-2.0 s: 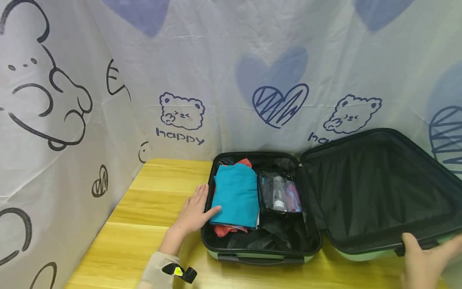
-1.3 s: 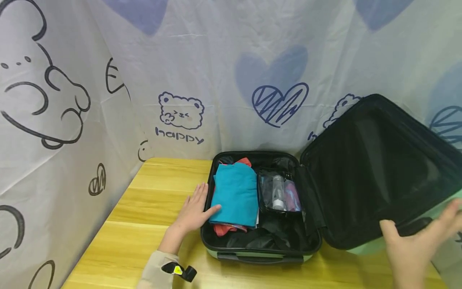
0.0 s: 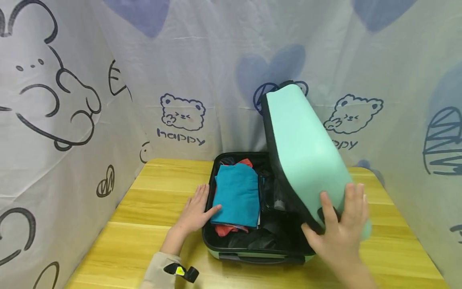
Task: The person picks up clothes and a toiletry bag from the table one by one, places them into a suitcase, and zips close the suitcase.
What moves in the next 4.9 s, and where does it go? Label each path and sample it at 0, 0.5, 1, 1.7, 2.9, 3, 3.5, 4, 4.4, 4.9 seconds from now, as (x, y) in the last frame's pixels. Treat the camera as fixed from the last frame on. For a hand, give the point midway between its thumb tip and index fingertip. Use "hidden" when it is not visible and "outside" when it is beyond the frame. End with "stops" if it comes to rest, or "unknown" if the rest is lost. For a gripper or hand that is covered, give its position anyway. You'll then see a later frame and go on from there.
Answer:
mint green hard-shell suitcase: (285, 185) (279, 185) (274, 188) (265, 192) stops
left hand: (214, 192) (212, 191) (209, 182) (206, 182) (215, 196) (215, 196) (214, 199) (210, 205) stops
right hand: (308, 203) (285, 207) (267, 218) (246, 220) (241, 236) (241, 237) (261, 224) (303, 215) (315, 215) (309, 213)

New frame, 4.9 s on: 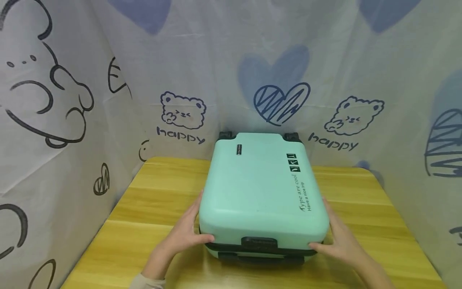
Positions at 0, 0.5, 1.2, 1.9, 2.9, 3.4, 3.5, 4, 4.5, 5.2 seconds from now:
left hand: (211, 209) (211, 212) (242, 226) (244, 228) unknown
right hand: (309, 216) (310, 217) (319, 218) (314, 211) unknown

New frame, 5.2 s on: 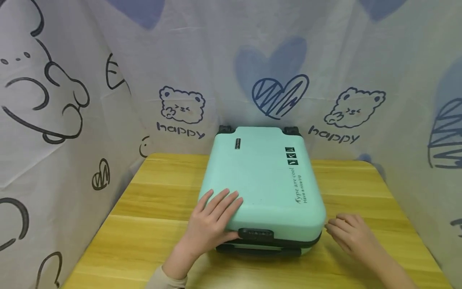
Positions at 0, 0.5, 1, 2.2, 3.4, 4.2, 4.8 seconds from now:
right hand: (320, 226) (320, 239) (309, 251) (306, 249) (300, 252) (284, 254) (268, 251)

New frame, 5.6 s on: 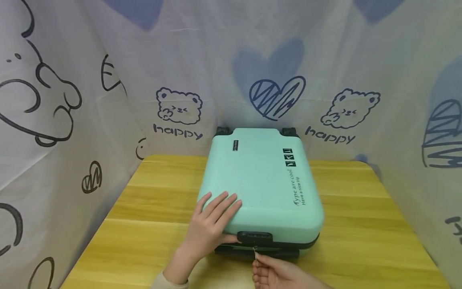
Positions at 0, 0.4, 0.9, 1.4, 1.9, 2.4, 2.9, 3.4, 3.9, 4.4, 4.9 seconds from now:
left hand: (238, 220) (235, 219) (222, 230) (229, 245) (240, 251) (249, 248) (255, 248) (252, 249) (247, 249) (237, 247) (236, 249)
right hand: (253, 253) (254, 258) (271, 255) (285, 225) (270, 214) stops

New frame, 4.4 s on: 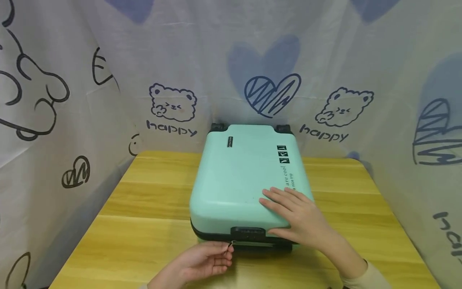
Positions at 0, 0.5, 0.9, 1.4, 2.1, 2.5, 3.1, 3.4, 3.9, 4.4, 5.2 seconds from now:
left hand: (230, 243) (229, 245) (222, 245) (217, 244) (208, 242) (208, 243) (211, 244) (209, 243) (196, 241) (189, 234) (190, 232)
right hand: (260, 213) (261, 213) (260, 213) (260, 213) (261, 213) (261, 213) (252, 219) stops

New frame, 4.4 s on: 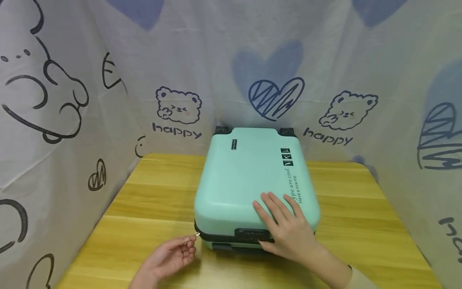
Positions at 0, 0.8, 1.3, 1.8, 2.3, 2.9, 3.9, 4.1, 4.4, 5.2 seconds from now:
left hand: (193, 234) (193, 233) (197, 234) (186, 212) (193, 180) (204, 152) (220, 137) (221, 137) (221, 137) (217, 142)
right hand: (253, 219) (253, 220) (253, 220) (253, 221) (253, 221) (252, 221) (252, 220) (253, 221) (253, 221) (263, 224)

